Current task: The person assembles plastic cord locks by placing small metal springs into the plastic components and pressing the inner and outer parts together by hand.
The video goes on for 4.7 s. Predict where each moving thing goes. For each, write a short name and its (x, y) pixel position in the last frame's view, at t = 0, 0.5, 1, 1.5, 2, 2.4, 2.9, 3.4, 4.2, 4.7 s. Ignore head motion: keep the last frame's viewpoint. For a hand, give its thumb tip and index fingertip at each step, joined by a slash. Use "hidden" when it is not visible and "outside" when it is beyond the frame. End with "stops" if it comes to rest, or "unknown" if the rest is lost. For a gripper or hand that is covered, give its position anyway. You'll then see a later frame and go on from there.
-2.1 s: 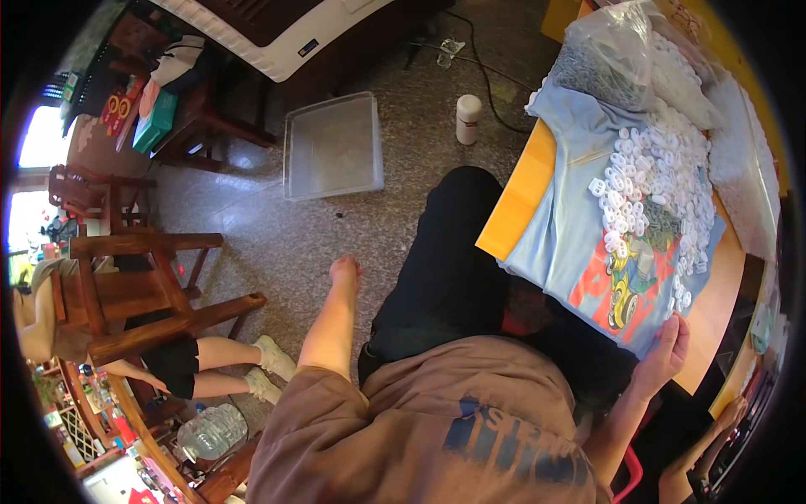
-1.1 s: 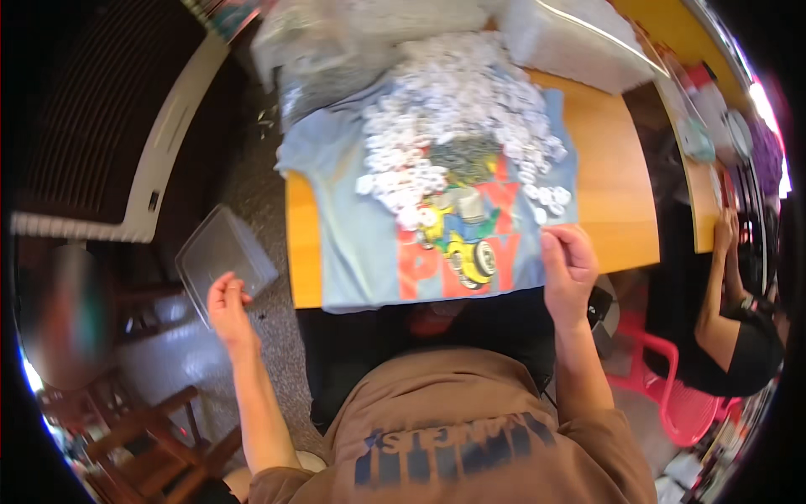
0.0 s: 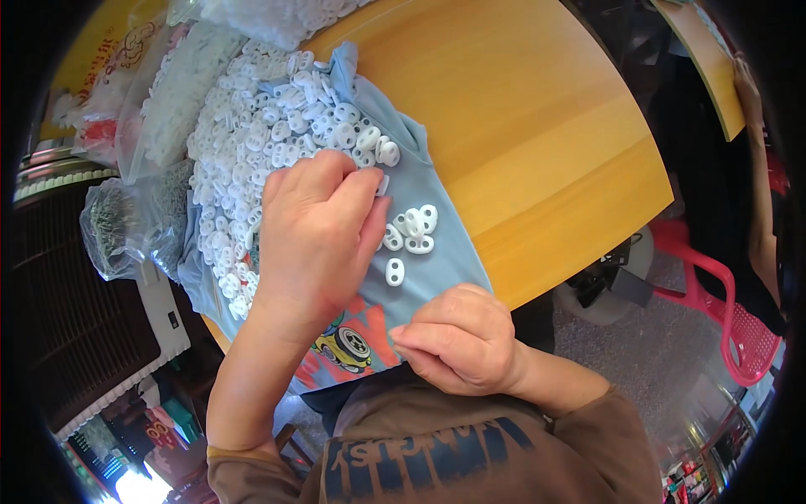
white plastic cord lock inner part: hidden (364, 304) (349, 396) (338, 411) (336, 414) (346, 410) (344, 410) (345, 414) (349, 413) (355, 411)
left hand: (370, 201)/(372, 182) (345, 306)/(362, 285) (341, 401)/(342, 386) (332, 418)/(336, 408) (335, 419)/(325, 409) (339, 415)/(332, 404) (330, 412)/(326, 389) (337, 418)/(327, 400) (342, 411)/(331, 404) (349, 414)/(336, 408)
right hand: (404, 337)/(407, 331) (412, 342)/(410, 331) (365, 404)/(354, 391) (349, 431)/(339, 417) (356, 418)/(346, 405) (356, 417)/(347, 399) (363, 409)/(352, 398) (363, 413)/(353, 399) (359, 416)/(360, 406) (365, 416)/(363, 412)

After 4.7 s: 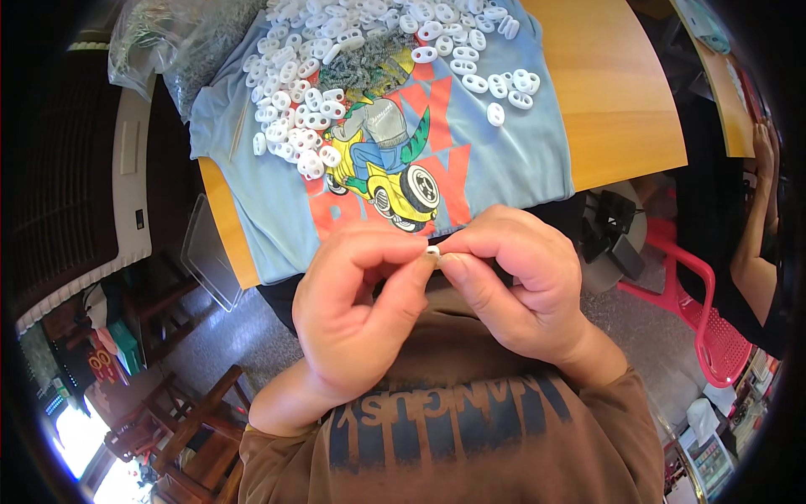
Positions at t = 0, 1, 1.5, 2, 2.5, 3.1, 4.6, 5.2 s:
white plastic cord lock inner part: (432, 253) (445, 265) (437, 268) (430, 244) (395, 247) (393, 243) (437, 241) (422, 237)
white oval cord lock outer shell: (495, 113) (495, 113) (495, 113) (495, 113) (495, 116) (503, 127) (458, 243) (444, 247)
small metal spring: hidden hidden (454, 268) (429, 254) (408, 242) (405, 234) (452, 235) (435, 229)
left hand: (416, 262)/(406, 246) (427, 270)/(423, 249) (421, 270)/(418, 244) (416, 248)/(418, 225) (380, 240)/(388, 214) (378, 239)/(386, 216) (414, 233)/(429, 209) (398, 235)/(404, 209)
right hand: (451, 256)/(452, 248) (457, 267)/(467, 265) (460, 278)/(462, 251) (454, 249)/(455, 239) (502, 123)/(502, 106) (511, 134)/(502, 116) (478, 244)/(453, 220) (465, 244)/(434, 213)

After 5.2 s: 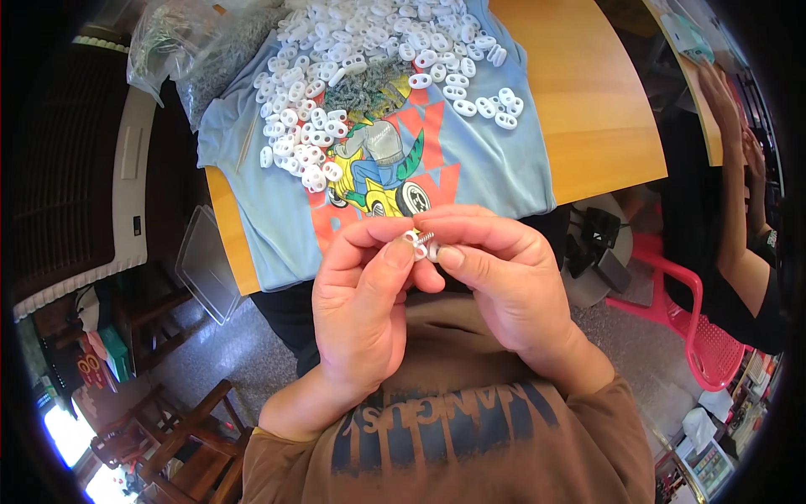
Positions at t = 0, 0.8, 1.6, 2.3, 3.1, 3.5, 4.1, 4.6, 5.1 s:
white plastic cord lock inner part: (416, 243) (418, 274) (420, 277) (422, 266) (416, 270) (428, 275) (434, 300) (433, 296) (437, 288)
white oval cord lock outer shell: (435, 252) (445, 268) (442, 267) (437, 254) (425, 254) (421, 257) (428, 283) (428, 279) (432, 271)
small metal spring: (427, 237) (429, 273) (429, 274) hidden hidden hidden hidden hidden hidden
left hand: (394, 241)/(400, 218) (404, 273)/(406, 249) (409, 278)/(415, 258) (415, 272)/(418, 231) (404, 278)/(406, 232) (404, 284)/(405, 229) (414, 302)/(401, 250) (414, 299)/(403, 249) (417, 298)/(416, 244)
right hand: (454, 250)/(426, 222) (460, 270)/(444, 217) (458, 266)/(436, 215) (451, 262)/(464, 223) (449, 278)/(440, 234) (435, 292)/(433, 250) (452, 284)/(440, 266) (443, 301)/(436, 267) (443, 298)/(444, 260)

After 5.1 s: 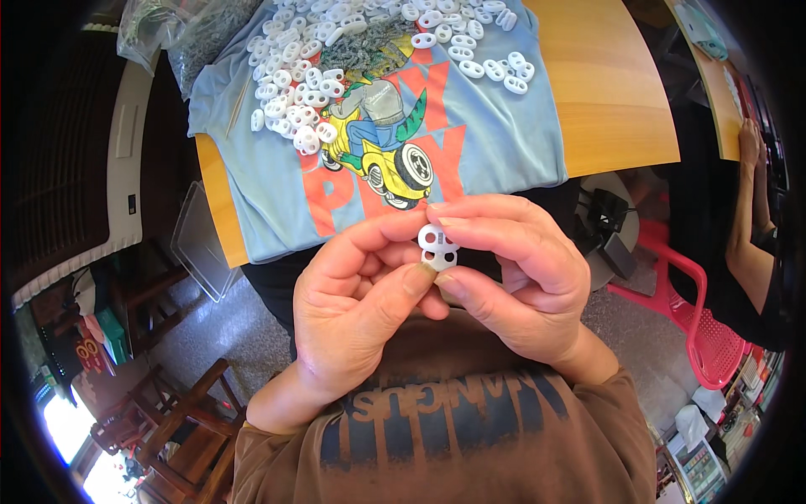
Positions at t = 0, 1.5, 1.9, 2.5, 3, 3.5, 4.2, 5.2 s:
white plastic cord lock inner part: (440, 257) (414, 262) (411, 264) (427, 291) (441, 306) (461, 296) (468, 310) (461, 304)
white oval cord lock outer shell: (435, 237) (413, 250) (407, 249) (421, 276) (439, 289) (458, 280) (466, 293) (462, 289)
left hand: (417, 268)/(416, 208) (402, 269)/(406, 239) (400, 274)/(399, 233) (405, 301)/(401, 252) (415, 315)/(418, 257) (441, 306)/(443, 251) (452, 314)/(451, 260) (458, 306)/(444, 271)
right hand: (446, 270)/(449, 224) (431, 263)/(429, 249) (429, 270)/(429, 248) (430, 310)/(433, 269) (431, 321)/(423, 254) (449, 319)/(437, 243) (455, 331)/(442, 252) (456, 318)/(440, 261)

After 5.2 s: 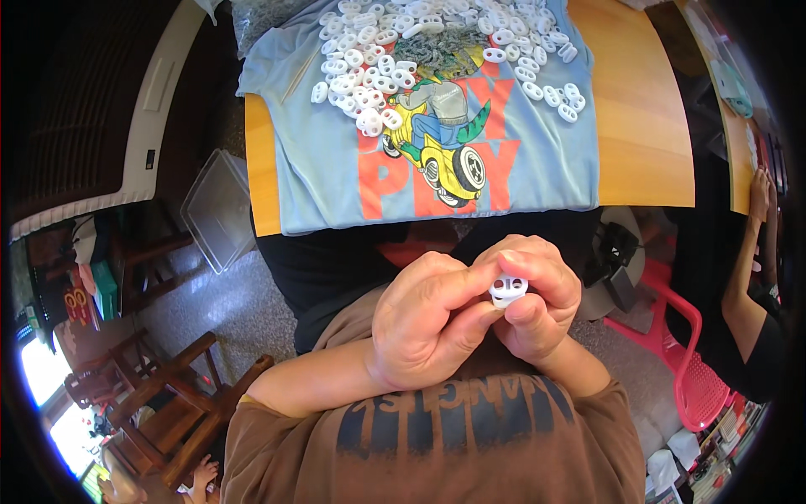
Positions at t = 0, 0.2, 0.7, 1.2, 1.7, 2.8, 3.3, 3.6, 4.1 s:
white plastic cord lock inner part: (506, 300) (508, 297) (510, 303) (493, 245) (514, 66) hidden hidden hidden hidden
white oval cord lock outer shell: (509, 286) (510, 289) (512, 291) (494, 239) (515, 61) hidden hidden hidden hidden
left hand: (499, 303)/(499, 266) (501, 300)/(501, 270) (495, 304)/(502, 265) (473, 240)/(486, 219) (502, 44)/(503, 44) outside outside outside (500, 335)/(516, 329)
right hand: (498, 312)/(493, 257) (499, 309)/(496, 261) (491, 319)/(499, 254) (487, 258)/(497, 210) (581, 146)/(589, 131) (581, 145)/(586, 132) (583, 136)/(584, 126) (583, 130)/(584, 121) (584, 140)/(587, 130)

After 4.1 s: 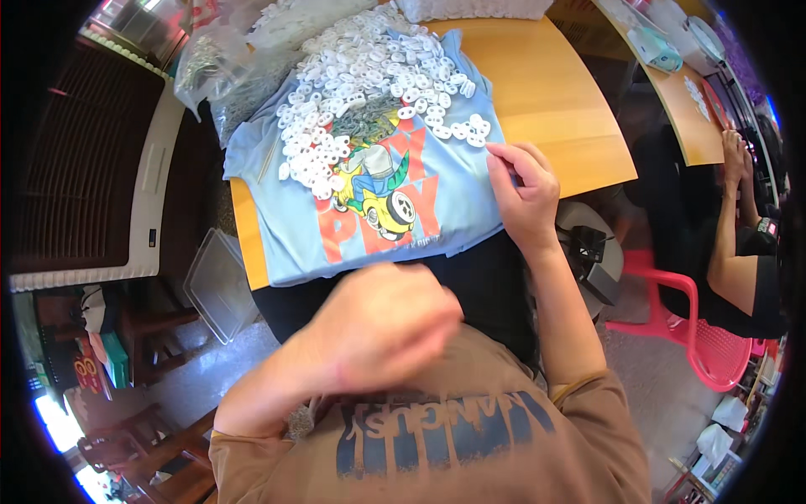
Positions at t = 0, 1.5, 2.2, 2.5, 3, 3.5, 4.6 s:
white plastic cord lock inner part: hidden (468, 129) (472, 124) (464, 161) (432, 199) (422, 219) (402, 218)
left hand: (440, 330)/(450, 320) (456, 135)/(461, 123) (455, 126)/(460, 121) (448, 149)/(453, 152) (421, 201)/(425, 194) (409, 233)/(417, 208) (394, 228)/(394, 206)
right hand: (497, 157)/(498, 148) (485, 177)/(487, 158) (486, 173)/(489, 158) (492, 174)/(495, 147) (451, 204)/(441, 179) (435, 209)/(422, 207) (400, 140)/(403, 136)

